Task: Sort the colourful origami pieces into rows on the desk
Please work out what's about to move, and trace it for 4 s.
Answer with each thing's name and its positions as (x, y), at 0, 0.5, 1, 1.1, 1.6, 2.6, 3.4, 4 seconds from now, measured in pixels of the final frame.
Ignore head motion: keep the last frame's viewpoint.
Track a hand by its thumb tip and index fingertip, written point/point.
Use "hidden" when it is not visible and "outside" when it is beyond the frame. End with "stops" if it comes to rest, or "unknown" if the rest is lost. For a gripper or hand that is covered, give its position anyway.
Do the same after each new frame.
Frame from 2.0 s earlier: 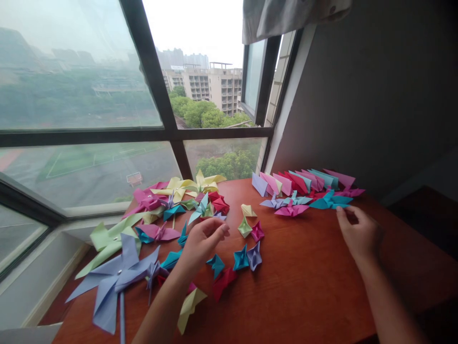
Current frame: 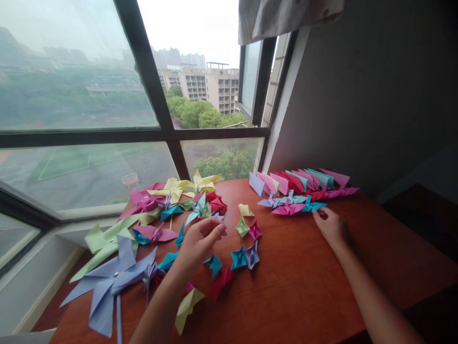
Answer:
light blue paper crane: (198, 209) (198, 209) (198, 209) (198, 209) (198, 209) (189, 210) (218, 218) (226, 227)
left hand: (227, 225)/(226, 232) (223, 225)/(223, 232) (200, 217)/(200, 220) (200, 217)/(200, 221) (202, 219)/(203, 223) (181, 210)/(184, 212) (217, 226)/(217, 233) (223, 227)/(224, 232)
right hand: (314, 212)/(315, 214) (321, 207)/(321, 207) (257, 215)/(255, 218) (245, 217)/(244, 220) (241, 212)/(239, 215) (196, 202)/(199, 191) (238, 220)/(236, 213) (233, 229)/(231, 232)

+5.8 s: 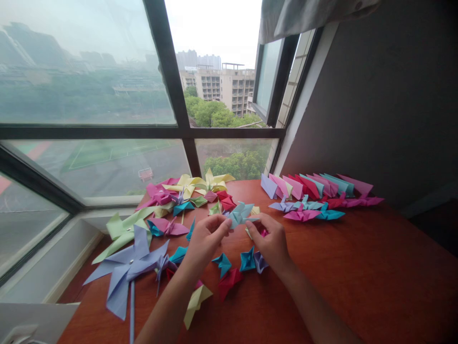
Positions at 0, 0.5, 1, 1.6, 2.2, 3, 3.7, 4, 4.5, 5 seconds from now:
light blue paper crane: (240, 215) (291, 205) (360, 229) (349, 218) (355, 216) (351, 211) stops
left hand: (235, 222)/(232, 229) (234, 220)/(234, 230) (236, 221)/(235, 232) (236, 221)/(235, 232) (237, 222)/(236, 232) (238, 222)/(236, 233) (235, 222)/(235, 232) (234, 229)/(235, 234) (169, 224)/(165, 221) (167, 221)/(167, 222)
right hand: (248, 223)/(247, 226) (299, 216)/(297, 217) (369, 237)/(372, 243) (356, 226)/(359, 231) (361, 223)/(364, 228) (353, 217)/(355, 221) (361, 219)/(360, 218) (316, 215)/(313, 215) (272, 227)/(269, 229) (273, 226)/(270, 228)

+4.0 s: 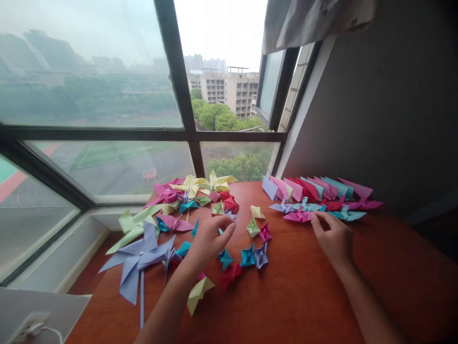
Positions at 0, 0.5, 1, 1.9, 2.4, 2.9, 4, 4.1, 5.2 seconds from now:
pink paper crane: (175, 224) (175, 224) (180, 219) (244, 217) (244, 223) (251, 224) (232, 212) (234, 211) (247, 216)
left hand: (236, 226)/(237, 231) (176, 220)/(173, 217) (175, 217)/(174, 218) (232, 217)/(229, 211) (239, 228)/(240, 231) (241, 228)/(238, 235) (226, 216)/(225, 221) (228, 215)/(227, 222) (244, 229)/(236, 239)
right hand: (314, 216)/(312, 215) (271, 226)/(268, 228) (272, 225)/(269, 227) (252, 217)/(250, 215) (248, 225)/(243, 224) (260, 222)/(257, 230) (275, 205)/(275, 214) (267, 212)/(266, 217) (255, 218)/(253, 222)

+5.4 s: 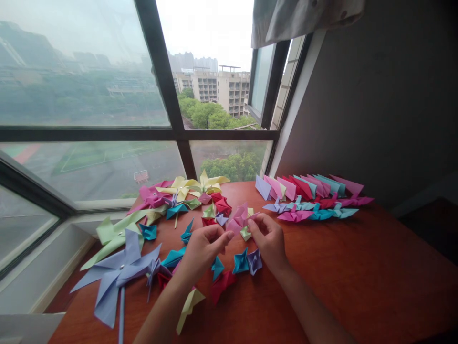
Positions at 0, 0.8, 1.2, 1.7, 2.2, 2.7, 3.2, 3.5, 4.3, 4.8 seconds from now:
pink paper crane: (238, 220) (325, 220) (382, 228) (367, 215) (364, 210) stops
lavender paper crane: (154, 269) (154, 269) (154, 269) (154, 269) (154, 269) (154, 269) hidden hidden (149, 279) (155, 277)
small light green origami: (245, 232) (245, 232) (245, 232) (245, 232) (245, 232) (245, 232) (245, 232) (245, 232) (225, 231) (226, 229)
small magenta origami: (259, 235) (259, 235) (259, 235) (259, 235) (259, 235) (259, 235) (259, 235) (259, 235) (238, 229) (239, 230)
small lavender origami: (254, 262) (254, 262) (254, 262) (254, 262) (254, 262) (254, 262) (254, 262) (254, 262) (240, 258) (242, 255)
small teal origami: (240, 262) (240, 262) (240, 262) (240, 262) (240, 262) (240, 262) (240, 262) (240, 262) (231, 271) (233, 270)
yellow paper boat: (190, 307) (190, 307) (190, 307) (190, 307) (190, 307) (190, 307) (190, 307) (190, 307) (186, 298) (188, 297)
magenta paper boat: (185, 285) (185, 285) (185, 285) (185, 285) (185, 285) (185, 285) (185, 285) (185, 285) (191, 268) (194, 268)
left hand: (235, 234)/(225, 248) (236, 235)/(235, 246) (238, 238)/(237, 249) (237, 237)/(237, 248) (237, 237)/(237, 247) (237, 238)/(237, 247) (202, 237)/(203, 236) (166, 284)/(165, 271) (191, 291)/(188, 265) (143, 300)/(135, 302)
right hand: (249, 221)/(247, 224) (335, 229)/(337, 227) (387, 237)/(391, 239) (368, 222)/(373, 224) (360, 216)/(363, 218) (365, 219)/(366, 216) (331, 227)/(328, 221) (280, 248)/(280, 230) (239, 236)/(238, 224) (242, 232)/(239, 225)

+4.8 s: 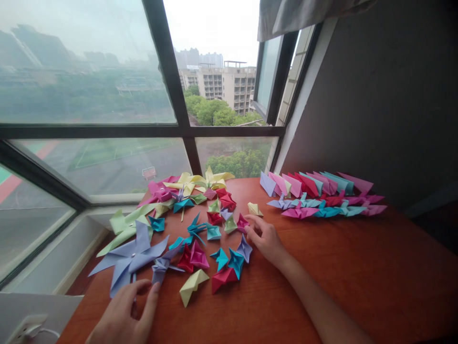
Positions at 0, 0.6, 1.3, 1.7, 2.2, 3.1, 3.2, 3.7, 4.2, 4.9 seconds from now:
lavender paper crane: (163, 265) (195, 247) (242, 229) (240, 240) (246, 243) (244, 229) (245, 228) (236, 218) (247, 219) (294, 226)
left hand: (153, 285)/(145, 286) (181, 259)/(178, 259) (231, 229)/(233, 231) (235, 242)/(237, 246) (238, 245)/(234, 254) (232, 234)/(228, 243) (231, 234)/(228, 241) (229, 230)/(228, 228) (233, 235)/(236, 233) (235, 238)/(239, 238)
right hand: (246, 227)/(243, 220) (251, 223)/(246, 216) (247, 231)/(243, 231) (244, 245)/(241, 242) (261, 239)/(258, 249) (267, 215)/(266, 228) (268, 214)/(267, 228) (264, 214)/(260, 220) (256, 226)/(254, 229) (300, 232)/(300, 235)

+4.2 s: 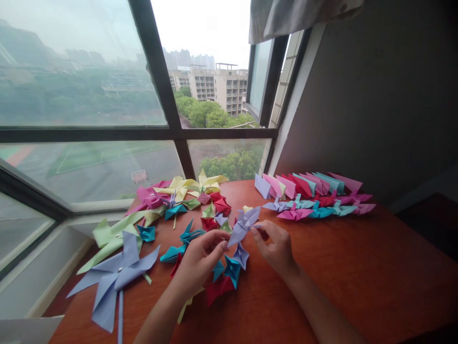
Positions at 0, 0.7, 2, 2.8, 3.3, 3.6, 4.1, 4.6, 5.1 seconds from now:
lavender paper crane: (243, 226) (290, 230) stops
teal paper crane: (190, 235) (190, 235) hidden (189, 234) (192, 237) (193, 234) (212, 235) (236, 254) (238, 239)
left hand: (229, 243)/(232, 240) (232, 247)/(235, 246) (204, 234)/(207, 229) (192, 234)/(193, 232) (190, 238)/(194, 234) (188, 235)/(191, 231) (209, 234)/(211, 228) (232, 254)/(236, 247) (234, 251)/(233, 255)
right hand: (252, 231)/(251, 235) (296, 235)/(297, 237) (303, 235)/(304, 234) (242, 233)/(237, 233) (247, 232)/(243, 227) (240, 239)/(236, 233) (245, 232)/(238, 234) (239, 246)/(235, 248) (243, 236)/(241, 235)

